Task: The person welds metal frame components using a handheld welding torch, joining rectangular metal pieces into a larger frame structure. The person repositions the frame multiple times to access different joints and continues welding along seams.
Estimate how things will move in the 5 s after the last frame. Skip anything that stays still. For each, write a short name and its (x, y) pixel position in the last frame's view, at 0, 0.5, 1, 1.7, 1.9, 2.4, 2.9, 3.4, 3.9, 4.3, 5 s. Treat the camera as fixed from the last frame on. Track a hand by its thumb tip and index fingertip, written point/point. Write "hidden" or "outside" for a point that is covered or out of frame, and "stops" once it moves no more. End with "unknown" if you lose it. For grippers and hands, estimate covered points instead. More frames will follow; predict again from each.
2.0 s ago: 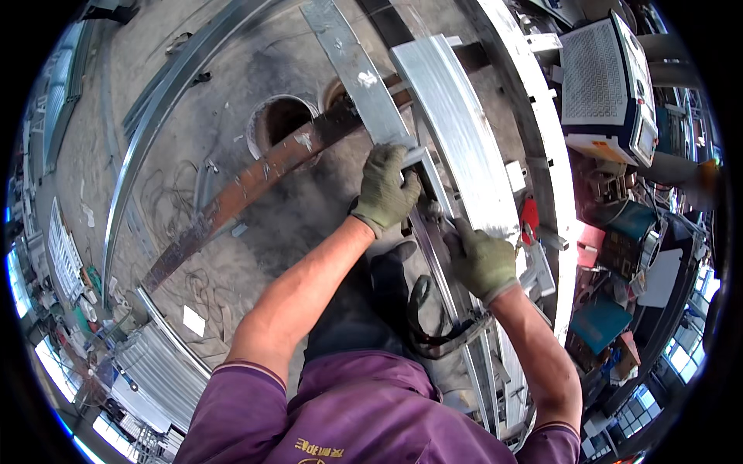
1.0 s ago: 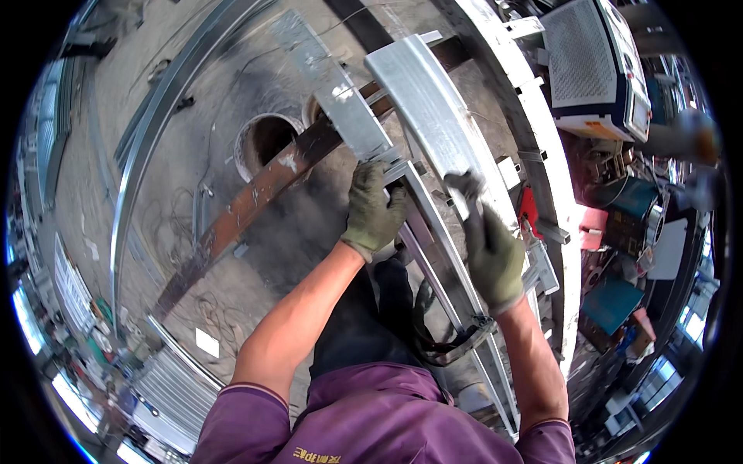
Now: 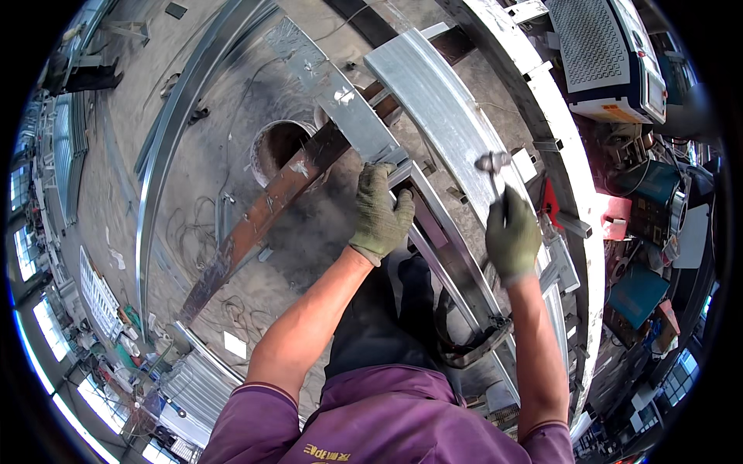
metal ball-peen hammer: (498, 193) (488, 164) (502, 180) stops
silver handheld welding torch: (558, 262) (558, 262) (553, 264) (565, 316) (497, 296) (443, 266) (439, 263) (436, 261) (446, 269) (440, 261) (433, 259)
left hand: (404, 195)/(394, 168) (396, 190)/(388, 166) (386, 187)/(375, 163) (399, 181)/(384, 158) (410, 185)/(395, 161) (420, 192)/(405, 167) (423, 193)/(408, 171) unknown
right hand: (499, 202)/(504, 188) (487, 182)/(502, 165) (538, 279)/(533, 274) (534, 328)/(534, 313) (456, 321)/(457, 309) (400, 287)/(407, 282) (397, 286)/(406, 279) (396, 286)/(404, 279) (402, 288)/(410, 283) (398, 288)/(406, 280) (396, 280)/(402, 279)

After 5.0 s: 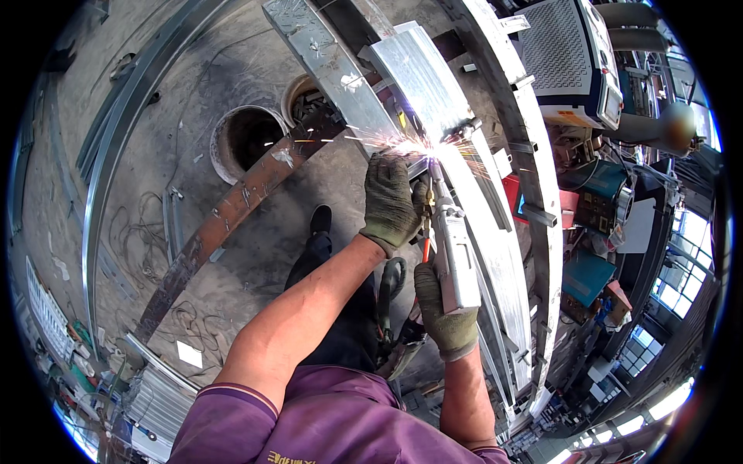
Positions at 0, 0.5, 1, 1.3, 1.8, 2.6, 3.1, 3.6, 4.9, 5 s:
silver handheld welding torch: (453, 248) (452, 250) (451, 253) (451, 255) (453, 259) (452, 265) (552, 306) (614, 294) (529, 181) (518, 183)
left hand: (421, 184)/(410, 156) (421, 185)/(414, 156) (417, 183)/(411, 156) (420, 183)/(412, 154) (423, 184)/(411, 155) (424, 185)/(410, 161) (416, 186)/(405, 160) (416, 194)/(375, 161) (432, 195)/(395, 179) (433, 193)/(407, 185)
right hand: (420, 271)/(425, 269) (418, 275)/(426, 267) (417, 279)/(425, 269) (418, 281)/(425, 273) (420, 281)/(427, 274) (419, 292)/(423, 287) (514, 321)/(519, 305) (596, 307)/(590, 300) (538, 234)/(533, 217) (528, 235)/(524, 212)

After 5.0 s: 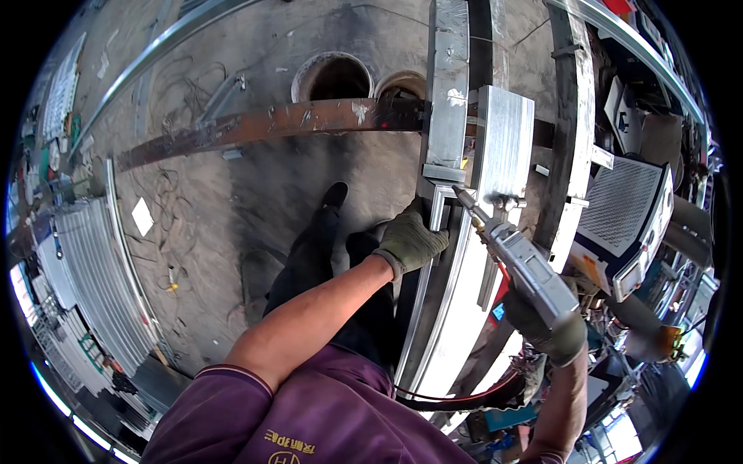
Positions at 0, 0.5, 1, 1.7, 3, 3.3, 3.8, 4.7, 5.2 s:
silver handheld welding torch: (525, 264) (508, 265) stops
right hand: (505, 313)/(513, 292) (496, 301)/(501, 279) (492, 299)/(498, 276) (488, 301)/(494, 283) (494, 301)/(499, 288) (494, 299)/(499, 285) (490, 300)/(496, 282) stops

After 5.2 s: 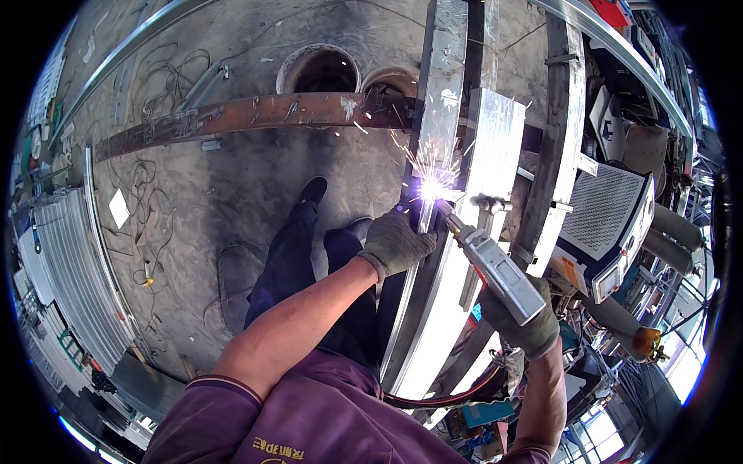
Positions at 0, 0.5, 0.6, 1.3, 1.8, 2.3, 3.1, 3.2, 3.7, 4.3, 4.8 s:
silver handheld welding torch: (496, 268) (497, 270) (497, 270) (498, 273) (491, 273) (498, 279) (489, 277) (488, 278) (483, 275) stops
right hand: (482, 301)/(488, 279) (483, 304)/(488, 281) (483, 304)/(489, 282) (483, 307)/(490, 282) (479, 308)/(490, 296) (480, 312)/(488, 291) (472, 311)/(482, 292) (471, 311)/(481, 292) (469, 306)/(478, 289) stops

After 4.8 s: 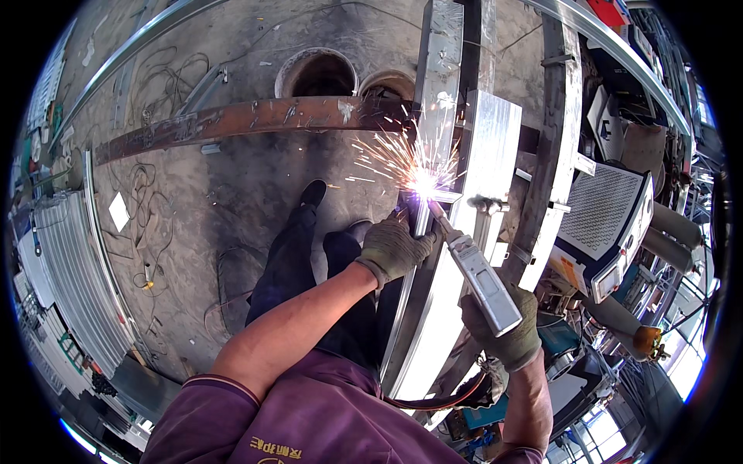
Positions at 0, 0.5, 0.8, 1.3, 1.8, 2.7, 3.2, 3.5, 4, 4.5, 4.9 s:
silver handheld welding torch: (478, 276) (480, 278) (482, 280) (483, 281) (483, 284) (476, 280) (477, 275) (468, 276) (453, 274) (462, 273) (458, 317)
left hand: (430, 233)/(416, 214) (431, 233)/(419, 214) (428, 234)/(420, 214) (429, 236)/(422, 215) (430, 235)/(421, 213) (431, 233)/(416, 215) (395, 260)/(381, 238) (308, 250)/(299, 237) (243, 234)/(239, 232) (230, 222)/(228, 222) (252, 227)/(249, 214)
right hand: (466, 303)/(473, 288) (467, 306)/(476, 291) (468, 308)/(477, 294) (470, 309)/(480, 296) (469, 312)/(480, 299) (466, 309)/(479, 302) (461, 305)/(469, 295) (443, 305)/(451, 292) (431, 302)/(448, 291) (436, 298)/(449, 289) (419, 332)/(427, 330)

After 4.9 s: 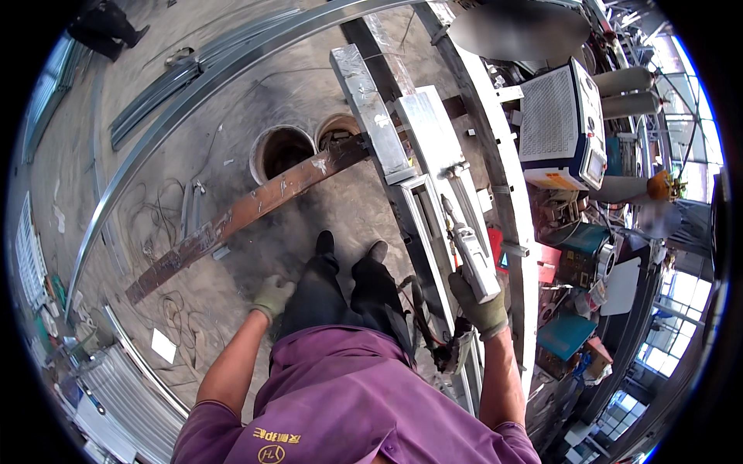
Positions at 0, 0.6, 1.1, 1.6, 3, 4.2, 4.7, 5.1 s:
silver handheld welding torch: (472, 254) (374, 244) (452, 336) (488, 358) (428, 337) (457, 310) (470, 313) (469, 332)
long metal channel frame: (448, 295) (448, 295) (419, 338) (419, 322) (446, 359) (421, 333) (418, 327) (431, 315)
left hand: (296, 286)/(288, 279) (385, 304)/(384, 296) (436, 361)/(447, 338) (452, 363)/(454, 351) (417, 378)/(406, 366) (431, 353)/(418, 345) (444, 353)/(432, 348) (435, 368)/(428, 360)
right hand: (453, 279)/(458, 275) (412, 330)/(436, 303) (446, 394)/(450, 390) (452, 394)/(453, 393) (491, 380)/(490, 377) (469, 369)/(481, 343) (479, 344)/(485, 330) (493, 337)/(492, 321)

